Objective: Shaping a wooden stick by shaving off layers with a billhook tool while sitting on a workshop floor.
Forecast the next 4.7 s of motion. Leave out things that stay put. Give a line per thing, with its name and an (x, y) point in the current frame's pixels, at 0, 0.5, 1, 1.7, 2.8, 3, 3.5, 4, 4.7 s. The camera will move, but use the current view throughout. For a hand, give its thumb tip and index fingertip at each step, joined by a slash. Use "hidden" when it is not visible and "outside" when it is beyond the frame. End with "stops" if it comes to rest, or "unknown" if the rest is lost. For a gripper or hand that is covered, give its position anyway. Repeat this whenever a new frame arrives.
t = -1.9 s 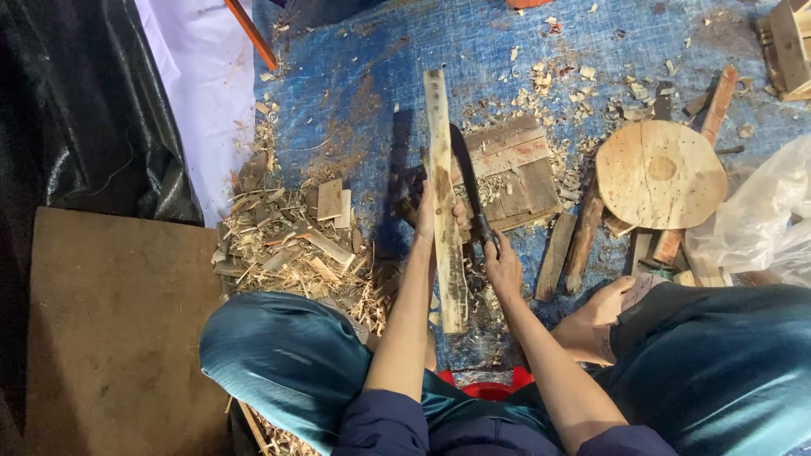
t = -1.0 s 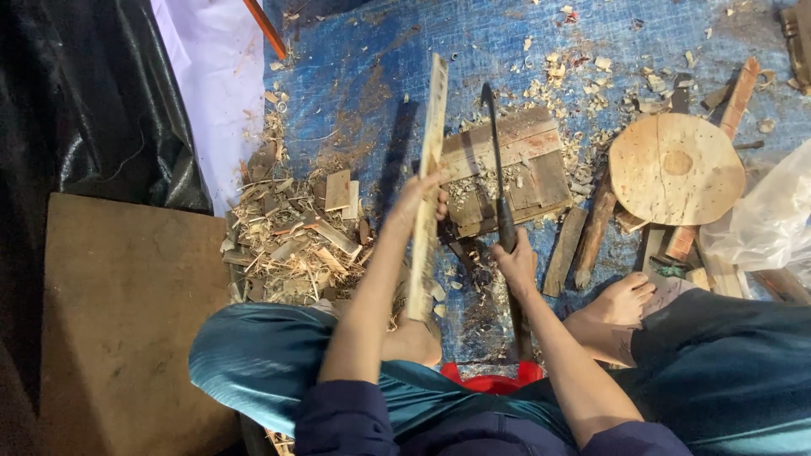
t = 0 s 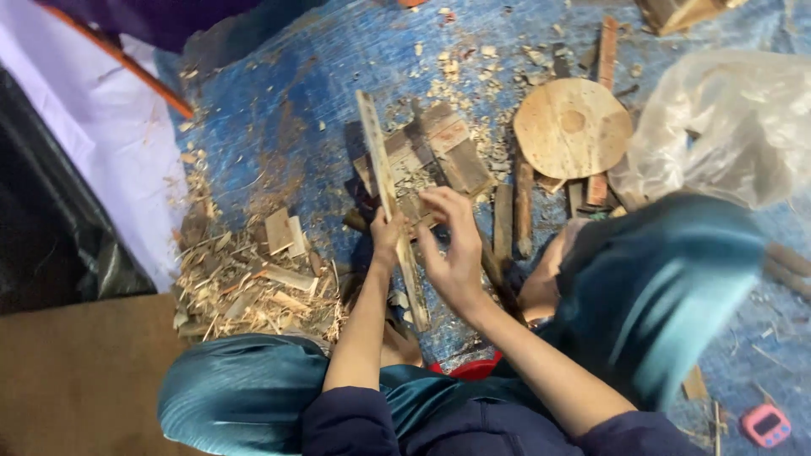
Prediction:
pink digital timer: (765, 426) (765, 426) (765, 426) (765, 426) (765, 426) (779, 427) (793, 394) (798, 392) (805, 371)
left hand: (401, 213)/(396, 207) (418, 218)/(385, 200) (415, 221)/(374, 207) (419, 230)/(379, 219) (422, 233)/(383, 219) (420, 233)/(382, 220) (420, 235)/(381, 221) stops
right hand: (421, 220)/(420, 189) outside outside outside outside/(777, 454) outside/(785, 428) outside/(803, 404) (773, 378)/outside (775, 363)/outside

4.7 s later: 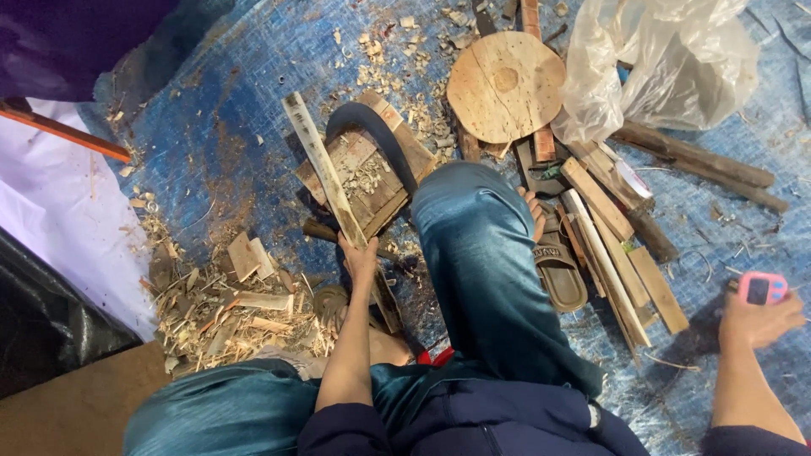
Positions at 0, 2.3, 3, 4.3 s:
long pale wooden stick: (345, 213) (308, 239) (289, 176) (197, 297)
left hand: (374, 241)/(336, 231) (324, 251)/(309, 262) (294, 237)/(289, 226) (288, 304)/(275, 284)
right hand: (737, 284)/(791, 290) (588, 182)/(601, 154) (405, 210)/(412, 203) (400, 210)/(408, 216)

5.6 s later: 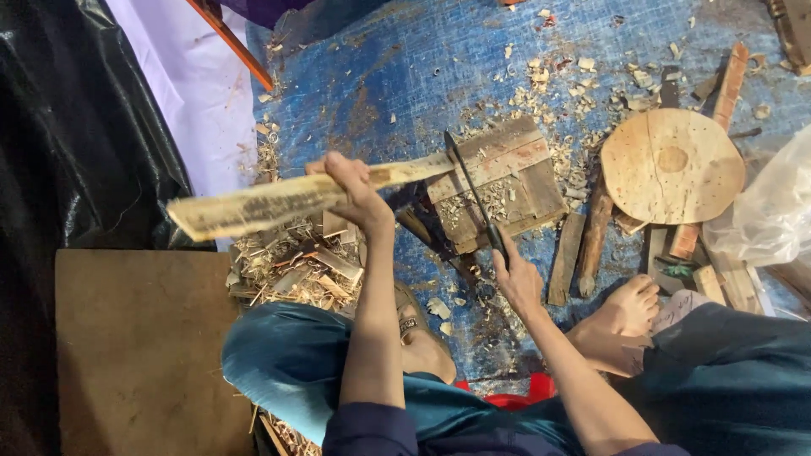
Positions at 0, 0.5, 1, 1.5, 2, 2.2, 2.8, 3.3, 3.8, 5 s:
long pale wooden stick: (323, 190) (279, 160) (264, 112) (261, 100) (254, 104) (259, 118) (291, 169) (290, 177) (298, 197) (307, 209)
billhook with wooden handle: (495, 238) (480, 240) (476, 239) (465, 242) (471, 240) (482, 241) (456, 243) (464, 242) (476, 238) (472, 242)
left hand: (327, 154)/(339, 158) (286, 135)/(308, 147) (268, 96)/(294, 109) (258, 85)/(256, 76) (248, 89)/(263, 88) (256, 100)/(279, 107) (307, 141)/(333, 166) (318, 144)/(341, 169) (315, 168)/(342, 189) (325, 174)/(352, 192)
right hand: (499, 252)/(501, 232) (480, 255)/(478, 230) (477, 253)/(480, 224) (465, 259)/(464, 229) (471, 256)/(471, 228) (485, 260)/(486, 231) (457, 261)/(454, 231) (464, 256)/(464, 228) (471, 258)/(474, 225) (473, 258)/(474, 227)

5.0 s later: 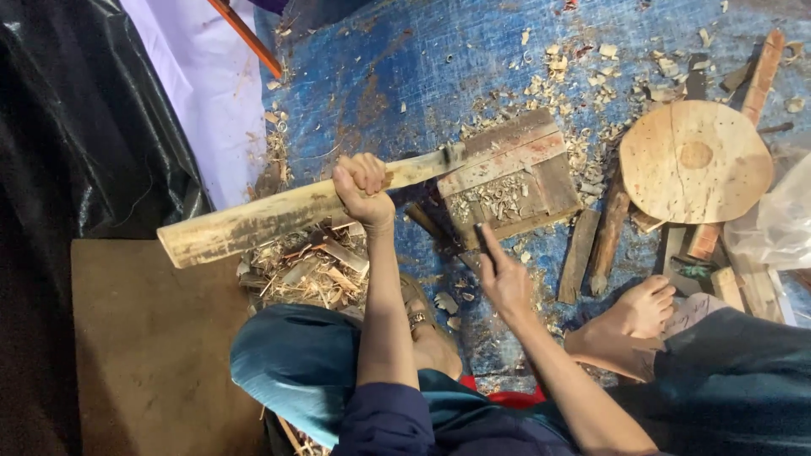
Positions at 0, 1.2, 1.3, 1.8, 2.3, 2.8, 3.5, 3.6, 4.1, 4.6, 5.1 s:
long pale wooden stick: (314, 203) (321, 206) (326, 206) (300, 213) (272, 165) (266, 108) (257, 99) (261, 98) (262, 99) (258, 102) (261, 106)
billhook with wooden handle: (482, 237) (496, 234) (496, 236) (503, 237) (466, 241) (476, 238) (492, 241) (481, 238) (474, 236) (464, 239) (487, 241)
left hand: (332, 167)/(360, 186) (345, 184)/(382, 196) (351, 192)/(387, 200) (309, 179)/(336, 199) (297, 137)/(324, 143) (299, 97)/(319, 103) (284, 91)/(308, 101) (287, 92)/(307, 100) (290, 92)/(313, 101) stops
right hand: (482, 253)/(483, 222) (496, 247)/(500, 226) (495, 247)/(497, 228) (498, 251)/(508, 227) (468, 257)/(470, 230) (480, 258)/(483, 226) (493, 259)/(499, 229) (482, 254)/(485, 222) (478, 256)/(481, 223) (470, 257)/(470, 226) (484, 257)/(490, 226)

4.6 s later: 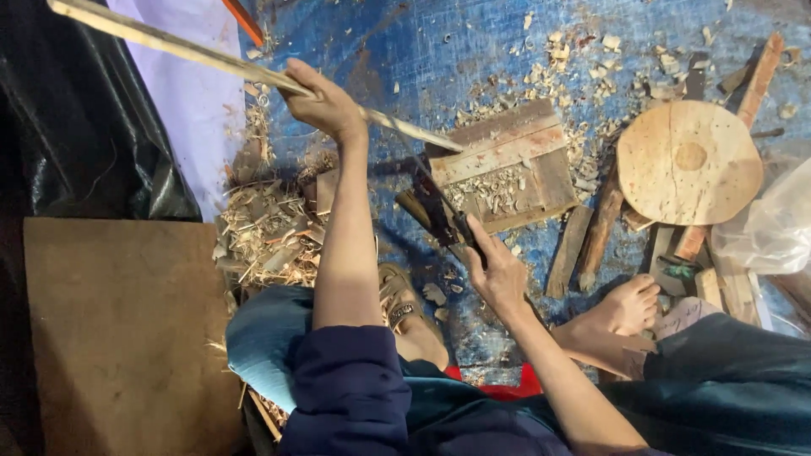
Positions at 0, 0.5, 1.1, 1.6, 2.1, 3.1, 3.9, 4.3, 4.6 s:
long pale wooden stick: (256, 73) (259, 78) (255, 74) (257, 89) (280, 121) (301, 148) (301, 164) (300, 161) (299, 140)
billhook with wooden handle: (465, 229) (487, 232) (486, 226) (498, 233) (498, 231) (500, 233) (489, 229) (497, 230) (498, 230)
left hand: (290, 65)/(315, 75) (290, 70)/(313, 81) (287, 64)/(312, 78) (280, 70)/(295, 81) (316, 101)/(329, 109) (348, 118)/(364, 116) (354, 125)/(382, 143) (359, 125)/(384, 142) (358, 114)/(386, 105)
right hand: (471, 247)/(473, 216) (483, 248)/(491, 217) (485, 243)/(492, 213) (496, 250)/(503, 219) (495, 246)/(502, 218) (486, 248)/(502, 220) (488, 244)/(490, 213) (490, 246)/(495, 214) (489, 243)/(499, 216)

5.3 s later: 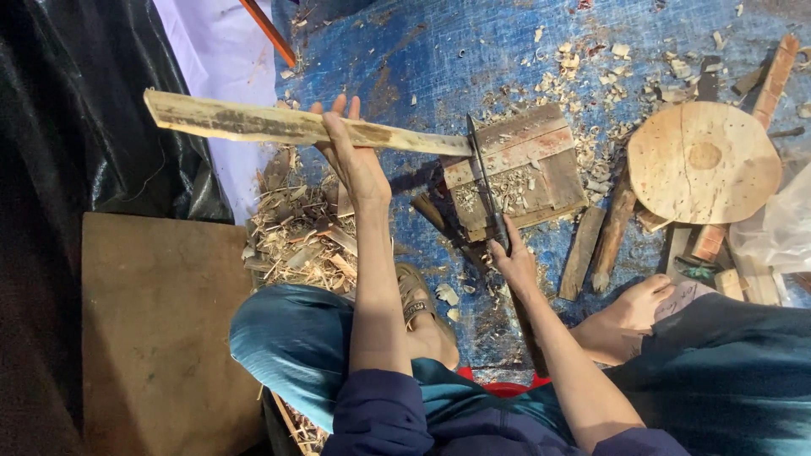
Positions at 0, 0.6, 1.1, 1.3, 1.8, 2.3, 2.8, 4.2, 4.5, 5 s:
long pale wooden stick: (309, 128) (309, 154) (312, 164) (315, 167) (318, 163) (314, 152) (314, 154) (311, 153) (298, 163) (303, 163)
left hand: (328, 118)/(317, 108) (306, 141)/(343, 139) (330, 136)/(361, 152) (331, 136)/(361, 155) (338, 131)/(367, 152) (333, 135)/(366, 150) (341, 136)/(369, 151) (343, 134)/(368, 151) (314, 142)/(344, 155) (356, 124)/(364, 135)
right hand: (484, 243)/(498, 215) (493, 238)/(504, 213) (494, 238)/(500, 209) (488, 237)/(494, 207) (487, 238)/(492, 207) (499, 237)/(504, 208) (505, 239)/(509, 210) (491, 240)/(495, 213) stops

